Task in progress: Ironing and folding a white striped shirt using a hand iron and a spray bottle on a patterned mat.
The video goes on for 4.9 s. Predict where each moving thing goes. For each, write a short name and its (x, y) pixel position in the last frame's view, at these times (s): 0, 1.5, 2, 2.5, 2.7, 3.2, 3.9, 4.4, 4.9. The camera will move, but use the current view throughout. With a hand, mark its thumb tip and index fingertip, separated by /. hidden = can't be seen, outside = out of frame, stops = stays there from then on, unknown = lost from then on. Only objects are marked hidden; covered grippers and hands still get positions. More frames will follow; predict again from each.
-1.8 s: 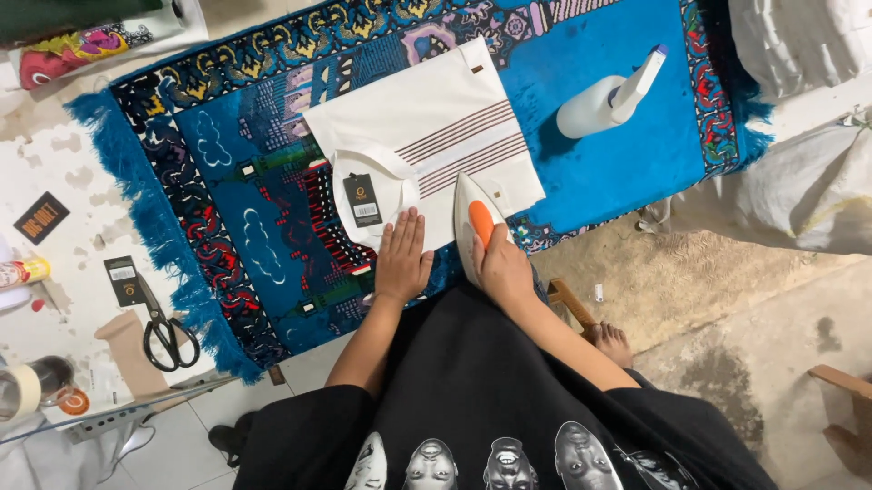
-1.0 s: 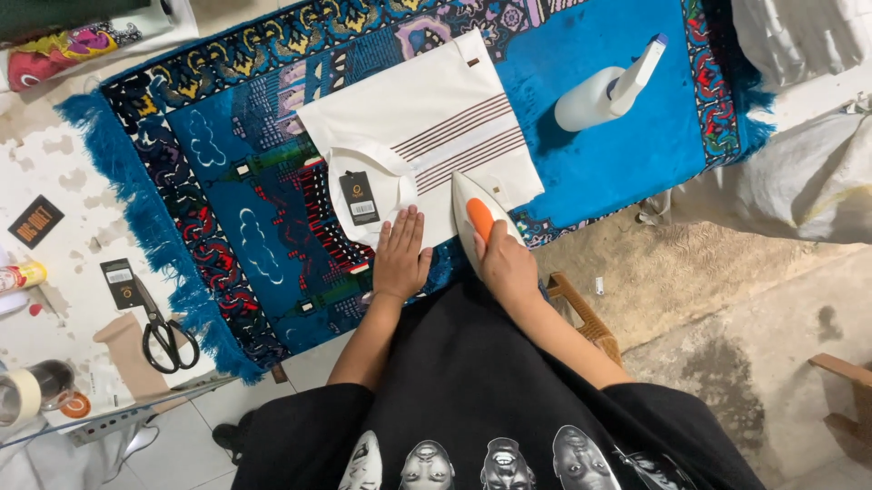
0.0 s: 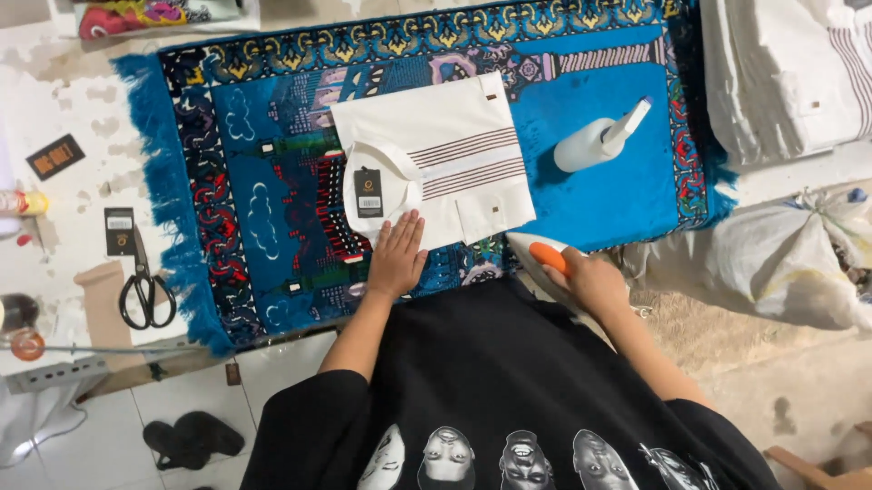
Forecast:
folded white striped shirt: (436, 163) (444, 167) (450, 166) (438, 172) (443, 179) (441, 185) (439, 181) (441, 171) (447, 167)
white iron with orange handle: (556, 267) (697, 185) stops
left hand: (428, 248)/(426, 218) (424, 229)/(414, 231) (391, 218)/(384, 208) (386, 216)/(372, 224) (358, 233)/(332, 250) (365, 127)/(353, 122) (366, 120)/(349, 108) (399, 135)/(390, 109) (423, 194)/(415, 161)
right hand: (553, 269)/(569, 265) (680, 204)/(693, 195) (593, 248)/(593, 245) (512, 199)/(523, 195) (522, 201)/(537, 192) (483, 128)/(489, 120) (490, 97)/(488, 89) (483, 127)/(487, 99) (525, 233)/(521, 222)

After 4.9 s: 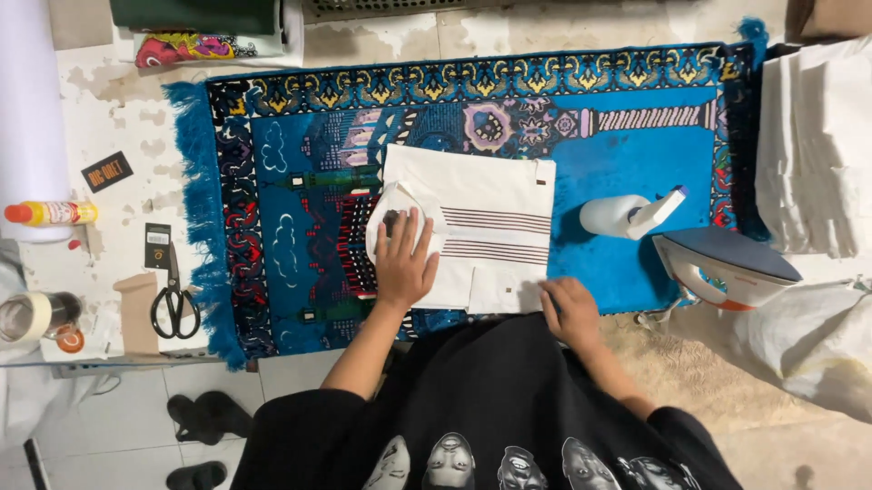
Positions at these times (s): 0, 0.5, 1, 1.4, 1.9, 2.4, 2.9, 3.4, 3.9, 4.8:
white spray bottle: (625, 216) (625, 216) (625, 216) (606, 227) (577, 309) (535, 285) (565, 283) (557, 280) (563, 276) (550, 279)
left hand: (439, 252)/(434, 219) (419, 272)/(395, 247) (412, 286)/(402, 269) (411, 272)/(397, 256) (388, 191)/(382, 162) (378, 197)/(374, 186) (381, 207)/(373, 199) (381, 209)/(373, 203) (379, 208)/(372, 203) (376, 224)/(367, 211)
right hand: (540, 296)/(537, 284) (636, 305)/(637, 305) (609, 280)/(667, 247) (591, 226)/(591, 202) (555, 301)/(555, 289) (509, 276)/(511, 265) (542, 270)/(545, 262) (526, 269)/(529, 258) (537, 264)/(542, 254) (521, 273)/(526, 261)

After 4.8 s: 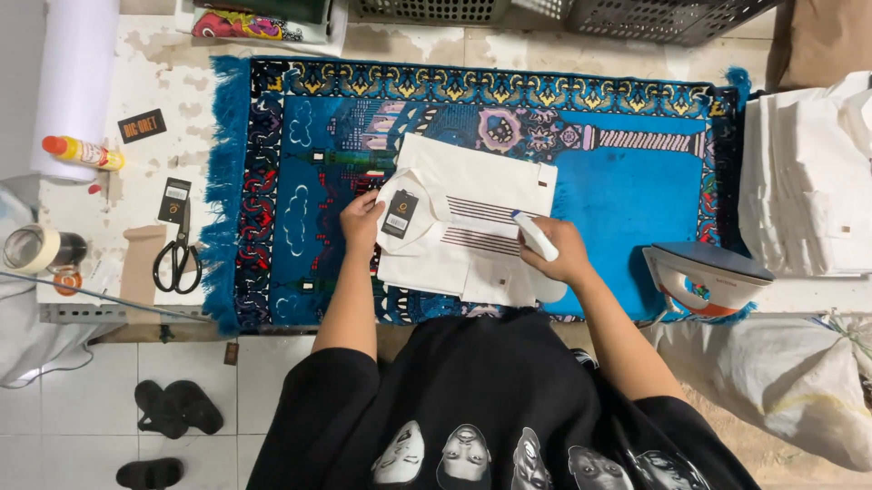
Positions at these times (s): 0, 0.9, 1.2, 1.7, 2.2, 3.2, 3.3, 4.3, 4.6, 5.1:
folded white striped shirt: (466, 220) (469, 218) (474, 218) (471, 218) (466, 216) (455, 223) (456, 219) (453, 212) (450, 221) (449, 213)
white iron with orange handle: (704, 279) (704, 279) (704, 279) (712, 270) (566, 238) (444, 154) (458, 160) (464, 178) (438, 147) (465, 114)
white spray bottle: (545, 260) (632, 167) stops
left hand: (385, 204)/(378, 192) (423, 253)/(403, 235) (432, 241)/(419, 230) (442, 220)/(433, 215) (448, 201)/(434, 200) (447, 202)/(438, 204) (445, 200)/(438, 203) (439, 201)/(435, 202) (437, 201)/(434, 203) (431, 197)/(432, 204)
right hand: (519, 251)/(524, 240) (618, 185)/(683, 176) (653, 327)/(649, 350) (707, 293)/(719, 289) (572, 249)/(582, 233) (436, 149)/(447, 132) (454, 160)/(462, 138) (470, 180)/(476, 163) (440, 143)/(444, 125) (466, 116)/(455, 105)

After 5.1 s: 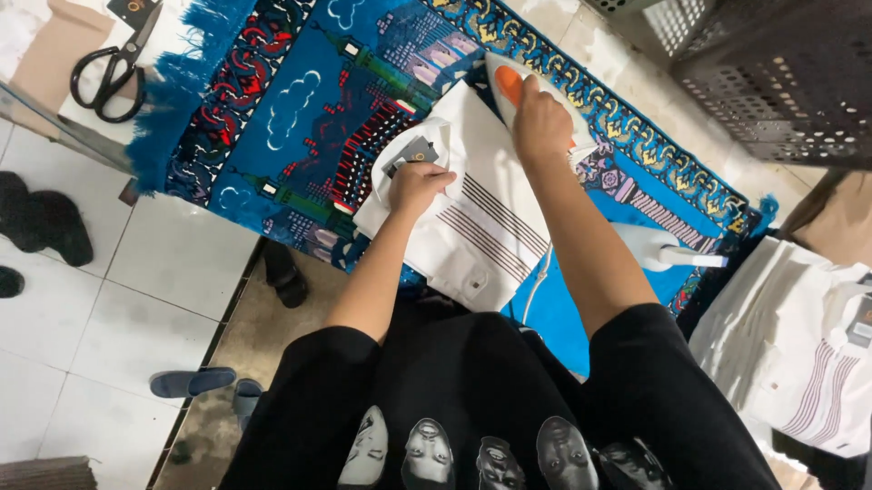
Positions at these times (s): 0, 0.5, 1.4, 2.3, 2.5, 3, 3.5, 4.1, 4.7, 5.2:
white iron with orange handle: (534, 106) (552, 245) (505, 214) (534, 225) (555, 258) (573, 268) (552, 252) (535, 209) (515, 245) (509, 219)
left hand: (455, 174)/(450, 180) (460, 180)/(451, 177) (459, 197)/(451, 184) (458, 199)/(451, 182) (457, 200)/(449, 184) (457, 201)/(449, 185) (465, 196)/(449, 202) (459, 189)/(445, 202) (440, 222)/(434, 203) (449, 205)/(444, 196)
right hand: (536, 110)/(531, 91) (567, 261)/(576, 247) (516, 222)/(527, 203) (549, 241)/(560, 216) (569, 271)/(582, 254) (582, 283)/(596, 278) (560, 262)/(575, 248) (542, 223)/(556, 201) (527, 268)/(528, 232) (515, 220)/(527, 211)

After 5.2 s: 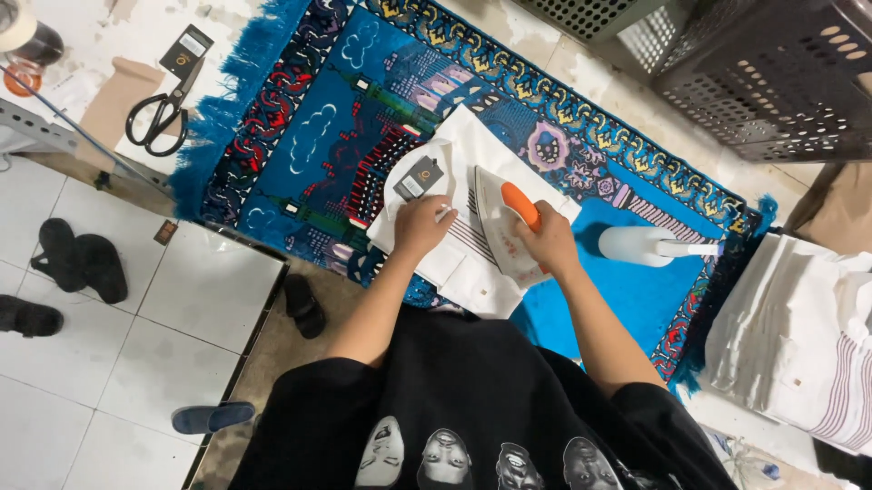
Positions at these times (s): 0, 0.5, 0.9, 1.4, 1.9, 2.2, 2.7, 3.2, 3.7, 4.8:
white iron with orange handle: (511, 225) (486, 216) (483, 210) (492, 200) (482, 194) (482, 211) (479, 211) (483, 212) (495, 232) (461, 240)
left hand: (454, 212)/(449, 205) (431, 168)/(434, 145) (421, 139)/(428, 139) (448, 137)/(454, 138) (439, 141)/(447, 137) (446, 139)/(448, 136) (446, 140)/(448, 135) (445, 141)/(448, 133) (449, 137)/(449, 132) (396, 218)/(394, 214)
right hand: (517, 223)/(527, 216) (496, 226)/(506, 211) (496, 227)/(505, 210) (503, 217)/(516, 206) (495, 213)/(507, 196) (495, 228)/(508, 213) (495, 233)/(508, 210) (501, 233)/(512, 210) (509, 248)/(518, 229) (478, 239)/(470, 228)

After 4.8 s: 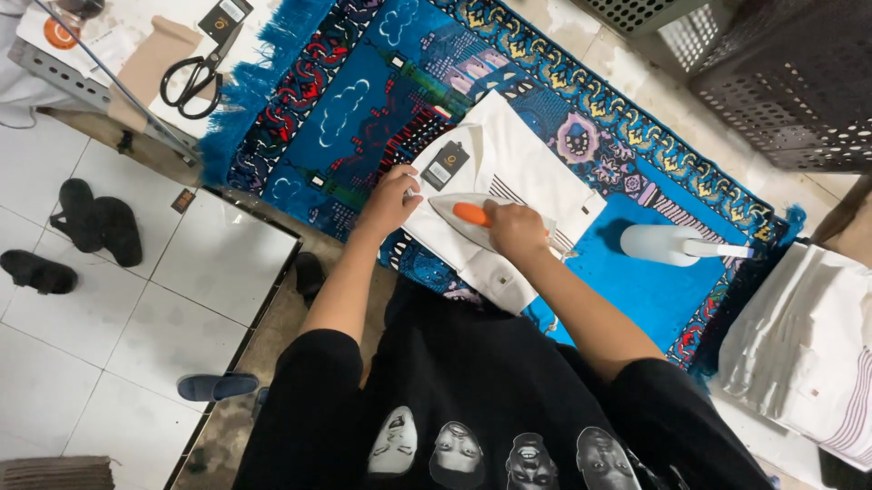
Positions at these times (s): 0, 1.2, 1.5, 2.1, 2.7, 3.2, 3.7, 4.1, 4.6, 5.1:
folded white striped shirt: (496, 200) (508, 211) (502, 203) (501, 201) (502, 198) (507, 199) (497, 219) (491, 238) (488, 220) (487, 202)
white iron with orange handle: (484, 223) (707, 353) (689, 364) (677, 364) stops
left hand: (419, 198)/(417, 193) (431, 216)/(419, 200) (434, 217)/(414, 206) (487, 257)/(477, 254) (418, 214)/(382, 190) (442, 194)/(436, 185) (412, 240)/(423, 207) (405, 233)/(406, 224) (438, 126)/(419, 99) (440, 214)/(435, 177)
right hand: (498, 225)/(491, 214) (687, 354)/(717, 368) (655, 354)/(675, 365) (568, 346)/(575, 350) (484, 303)/(496, 280) (477, 291)/(504, 264) (523, 309)/(518, 284) (533, 321)/(524, 302) (575, 198)/(579, 182) (502, 248)/(534, 225)

